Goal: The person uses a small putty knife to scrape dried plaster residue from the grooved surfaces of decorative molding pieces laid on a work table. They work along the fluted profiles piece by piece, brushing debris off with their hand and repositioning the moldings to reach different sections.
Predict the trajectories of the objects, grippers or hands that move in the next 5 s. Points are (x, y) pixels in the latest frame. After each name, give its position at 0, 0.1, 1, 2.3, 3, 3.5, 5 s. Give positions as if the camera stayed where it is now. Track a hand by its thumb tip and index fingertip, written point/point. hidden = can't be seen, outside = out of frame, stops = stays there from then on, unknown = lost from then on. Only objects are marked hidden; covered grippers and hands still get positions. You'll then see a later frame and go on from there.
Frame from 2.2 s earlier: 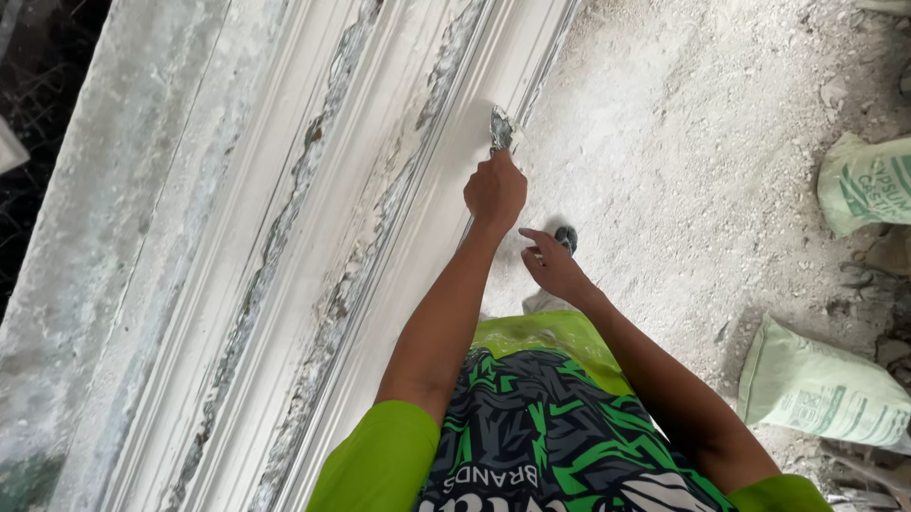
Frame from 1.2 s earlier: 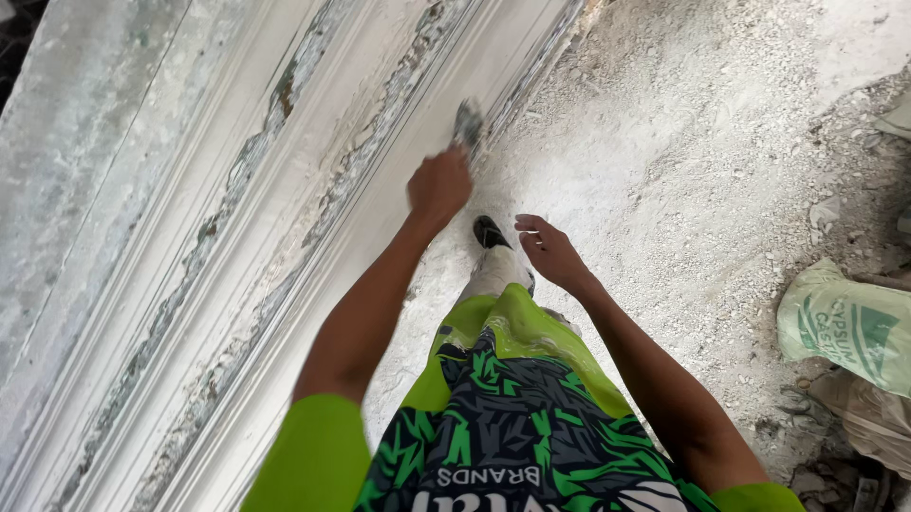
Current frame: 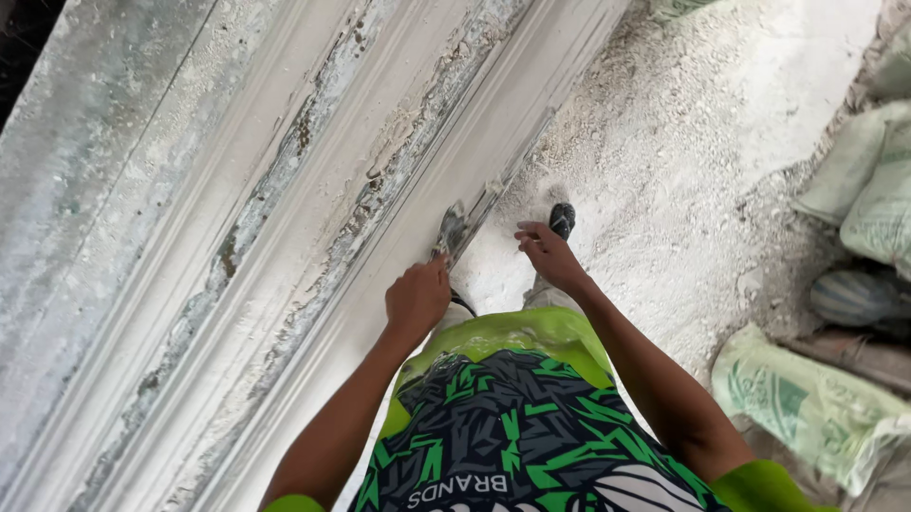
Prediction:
small metal putty knife: (446, 245) (472, 211) (524, 151) (602, 33) (633, 6) (655, 13) (540, 192)
left hand: (444, 271)/(448, 262) (471, 232)/(475, 224) (527, 179)/(526, 169) (613, 61)/(608, 52) (646, 28)/(642, 33) (659, 39)/(657, 26) (534, 185)/(553, 181)
right hand: (521, 237)/(516, 223) (525, 216)/(520, 200) (557, 134)/(547, 136) outside outside outside (641, 89)/(627, 89)

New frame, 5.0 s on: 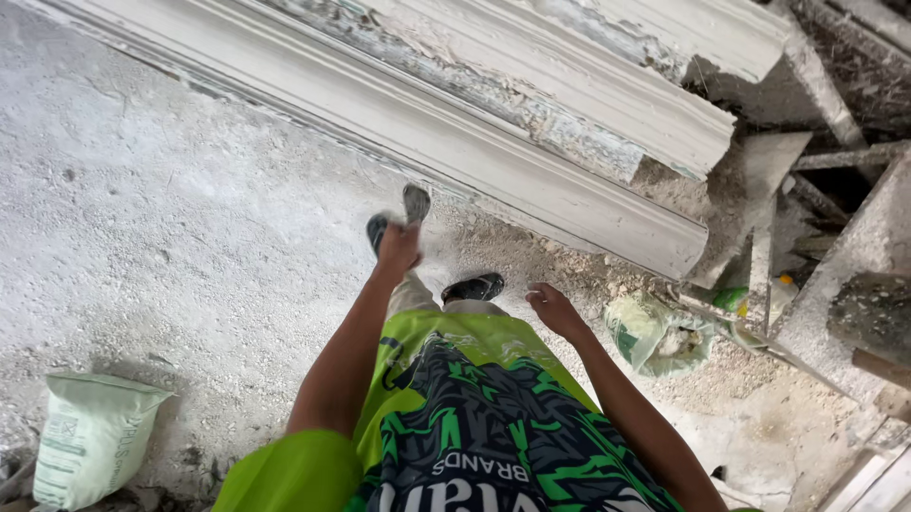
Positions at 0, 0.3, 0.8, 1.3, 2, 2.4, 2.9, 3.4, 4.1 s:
small metal putty knife: (413, 218) (442, 222) (226, 237) (38, 173) outside outside outside outside outside
left hand: (418, 210)/(425, 229) (449, 231)/(439, 230) (232, 259)/(228, 241) (50, 185)/(55, 182) outside outside outside outside outside
right hand: (521, 289)/(524, 280) (508, 268)/(505, 263) (300, 212)/(322, 222) (122, 169)/(136, 168) outside outside outside outside outside

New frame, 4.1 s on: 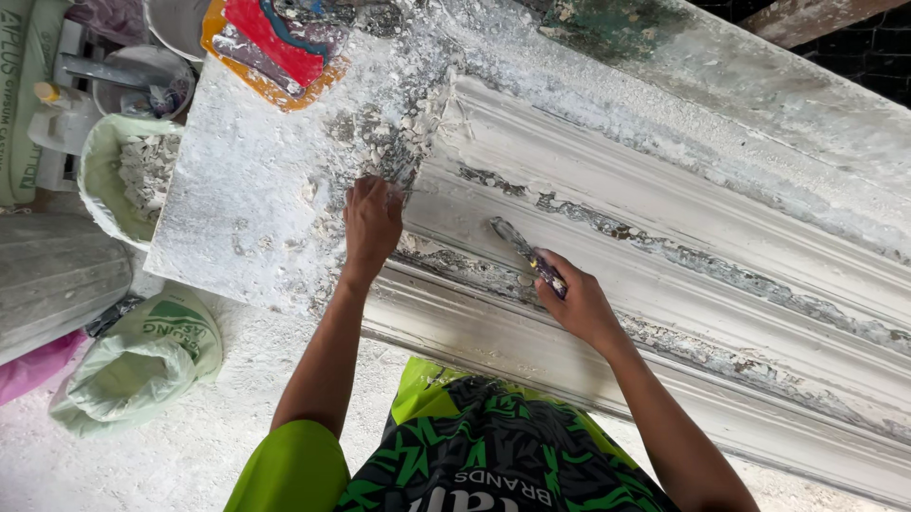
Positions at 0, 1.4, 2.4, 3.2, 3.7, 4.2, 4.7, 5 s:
small metal putty knife: (527, 253) (480, 208) (458, 196) (440, 187) (467, 207) (515, 219) (595, 236) (579, 224)
left hand: (396, 192)/(394, 188) (454, 218)/(457, 201) (433, 215)/(433, 195) (451, 206)/(449, 205) (439, 213)/(458, 198) (475, 207)/(515, 210) (580, 227)/(590, 227) (553, 216)/(576, 219)
right hand: (535, 283)/(538, 252) (495, 226)/(491, 204) (474, 217)/(461, 186) (501, 284)/(501, 279) (670, 355)/(691, 340) (673, 356)/(692, 342) (672, 355)/(693, 346) (702, 370)/(719, 361)

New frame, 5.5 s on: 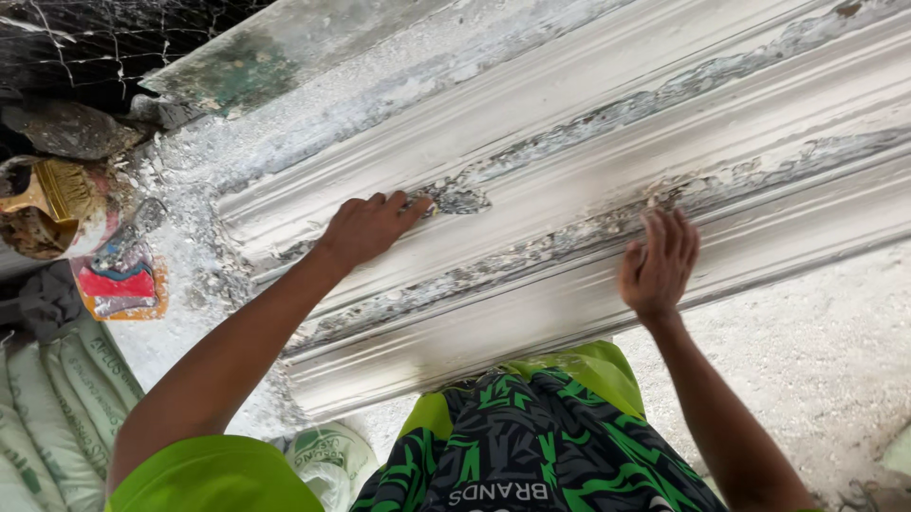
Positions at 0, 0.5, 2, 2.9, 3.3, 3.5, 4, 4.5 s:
small metal putty knife: (434, 202) (480, 184) (629, 116) (853, 29) (761, 68) outside outside outside
left hand: (389, 222)/(423, 200) (437, 201)/(468, 175) (595, 127)/(617, 114) (810, 44)/(832, 24) (715, 89)/(753, 63) (896, 1)/outside outside outside
right hand: (634, 238)/(646, 213) (765, 183)/(780, 155) (756, 184)/(771, 153) outside outside outside outside outside

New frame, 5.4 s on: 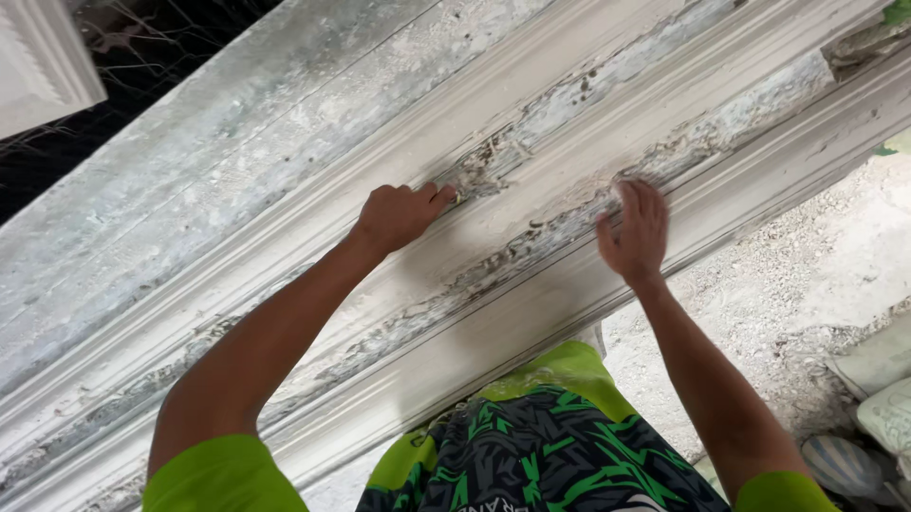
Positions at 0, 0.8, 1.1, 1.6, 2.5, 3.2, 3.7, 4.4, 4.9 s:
small metal putty knife: (455, 193) (528, 143) (492, 172) (534, 150) (574, 124) (618, 100) (637, 82) (733, 19) outside
left hand: (430, 202)/(453, 184) (499, 164)/(519, 137) (471, 187)/(494, 164) (504, 166)/(528, 140) (553, 139)/(568, 120) (579, 115)/(596, 97) (612, 94)/(626, 73) (698, 36)/(709, 18) (738, 11)/outside
right hand: (604, 210)/(619, 181) (830, 80)/(841, 54) (818, 85)/(829, 61) (809, 94)/(816, 74) (806, 94)/(805, 89) (805, 95)/(802, 90) (798, 99)/(799, 90) (791, 101)/(793, 90) (790, 102)/(791, 90)

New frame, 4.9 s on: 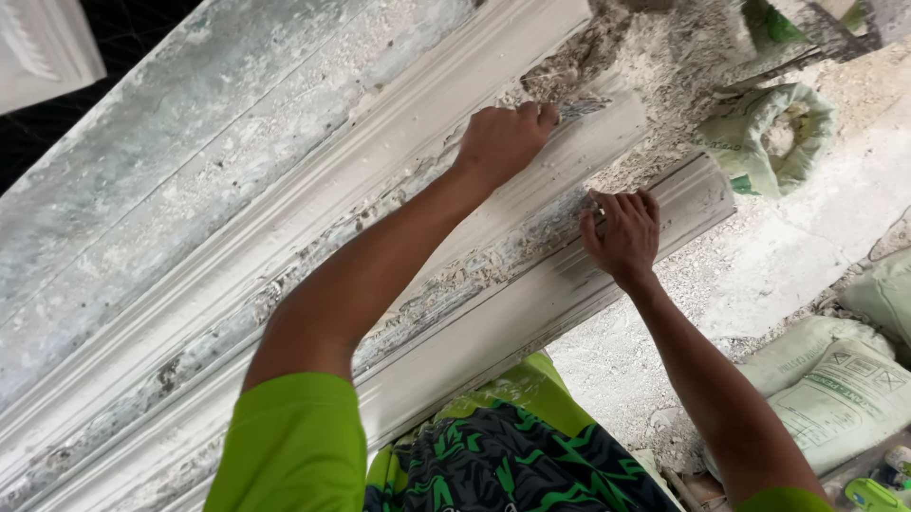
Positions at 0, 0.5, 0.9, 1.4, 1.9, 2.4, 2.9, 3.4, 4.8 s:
small metal putty knife: (561, 111) (595, 89) (640, 33) (422, 16) outside (318, 279) outside outside outside
left hand: (529, 122)/(536, 106) (563, 93)/(567, 75) (634, 32)/(632, 46) (418, 11)/(429, 14) (416, 28)/outside (333, 308)/(309, 292) outside outside outside
right hand: (588, 209)/(596, 191) (590, 211)/(594, 193) (591, 210)/(593, 195) (595, 209)/(595, 201) (592, 204)/(594, 198) (609, 188)/(614, 173) (334, 396)/(320, 393) (235, 503)/(230, 501) outside

